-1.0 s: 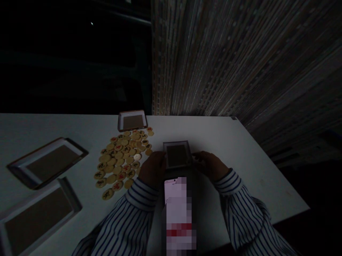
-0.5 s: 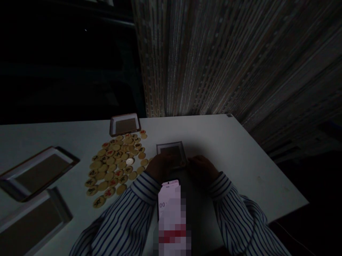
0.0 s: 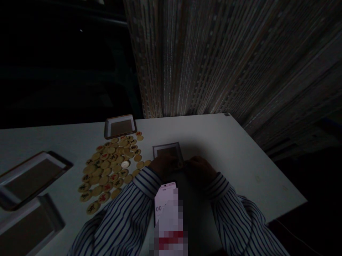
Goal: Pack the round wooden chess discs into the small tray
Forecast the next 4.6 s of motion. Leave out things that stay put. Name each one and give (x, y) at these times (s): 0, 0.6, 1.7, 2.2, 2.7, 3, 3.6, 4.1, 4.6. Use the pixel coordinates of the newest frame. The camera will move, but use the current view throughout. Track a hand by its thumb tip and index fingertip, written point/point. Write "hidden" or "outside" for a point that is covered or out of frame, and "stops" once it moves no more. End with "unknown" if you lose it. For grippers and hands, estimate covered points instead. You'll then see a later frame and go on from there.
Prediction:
left hand: (176, 164)/(179, 166) (177, 165)/(178, 167) (178, 166)/(179, 169) (175, 164)/(178, 166) (153, 174)/(153, 164) (155, 176)/(156, 164) stops
right hand: (185, 168)/(183, 164) (185, 168)/(183, 164) (185, 168)/(183, 165) (185, 168)/(183, 165) (184, 167)/(183, 158) stops

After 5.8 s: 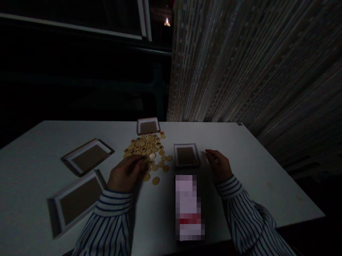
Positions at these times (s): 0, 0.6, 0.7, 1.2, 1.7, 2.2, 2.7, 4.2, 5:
left hand: (142, 162)/(143, 157) (139, 163)/(140, 160) (140, 165)/(141, 161) (146, 171)/(146, 166) (147, 172)/(145, 169) (149, 172)/(146, 168) stops
right hand: (208, 155)/(205, 151) (185, 149)/(182, 147) (179, 149)/(176, 148) (159, 155)/(157, 154) (160, 159)/(157, 155) (158, 162)/(155, 157) stops

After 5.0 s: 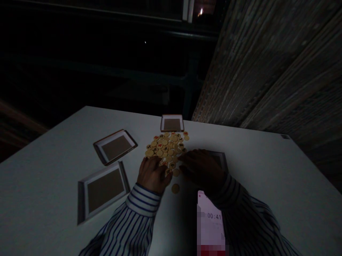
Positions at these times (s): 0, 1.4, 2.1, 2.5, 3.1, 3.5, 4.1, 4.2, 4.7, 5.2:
round wooden chess disc: hidden (169, 171) (174, 167) (176, 169) (182, 165) (185, 163) (191, 161) (192, 160) (205, 161) hidden
left hand: (170, 173)/(167, 168) (170, 172)/(168, 166) (175, 172)/(174, 162) (178, 173)/(177, 164) (179, 167)/(178, 163) (184, 163)/(181, 159) (194, 161)/(189, 156) (198, 161)/(192, 157) (208, 160)/(205, 156) (212, 160)/(210, 156)
right hand: (182, 168)/(178, 160) (183, 168)/(180, 159) (183, 165)/(180, 162) (182, 168)/(177, 164) (186, 164)/(181, 163) (191, 161)/(185, 159) (197, 163)/(191, 158) (198, 163)/(192, 159) (210, 164)/(204, 161) unknown

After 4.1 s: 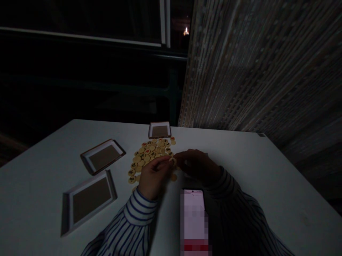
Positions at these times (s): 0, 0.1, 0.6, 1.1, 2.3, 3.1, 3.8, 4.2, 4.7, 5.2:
round wooden chess disc: (173, 162) (174, 161) (186, 162) hidden (210, 163) hidden hidden hidden hidden hidden
left hand: (174, 162)/(172, 158) (178, 162)/(174, 159) (187, 159)/(186, 157) (192, 160)/(192, 157) (186, 163)/(186, 161) (185, 167)/(185, 163) stops
right hand: (178, 163)/(173, 160) (179, 164)/(174, 161) (190, 164)/(186, 161) unknown

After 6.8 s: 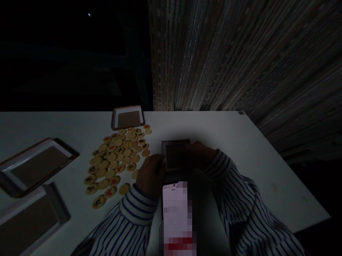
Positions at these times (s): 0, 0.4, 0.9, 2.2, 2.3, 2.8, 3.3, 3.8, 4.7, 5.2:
left hand: (162, 163)/(164, 157) (162, 163)/(164, 157) (163, 164)/(164, 157) (163, 164)/(164, 157) (163, 164)/(164, 157) (163, 163)/(164, 157) (162, 165)/(165, 158) (164, 174)/(165, 165) (164, 175)/(167, 165) (134, 170)/(136, 161)
right hand: (184, 163)/(183, 164) (184, 163)/(184, 165) (184, 164)/(184, 165) (184, 165)/(186, 163) (184, 165)/(186, 163) (184, 165)/(187, 163) (190, 154)/(188, 153) (197, 166)/(195, 154) (194, 167)/(193, 156) (201, 163)/(198, 159)

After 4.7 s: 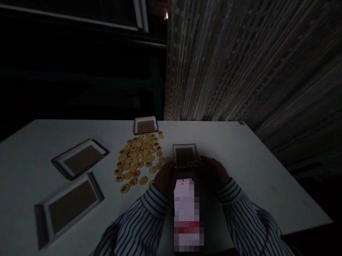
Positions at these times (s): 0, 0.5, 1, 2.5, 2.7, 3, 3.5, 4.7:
left hand: (175, 171)/(177, 163) (154, 162)/(154, 156) (142, 166)/(142, 161) (147, 167)/(148, 163) (147, 167)/(147, 163) (147, 167)/(147, 163) (146, 167)/(146, 163) (146, 165)/(146, 160)
right hand: (199, 166)/(199, 157) (205, 162)/(203, 160) (193, 162)/(192, 163) (151, 168)/(151, 163) stops

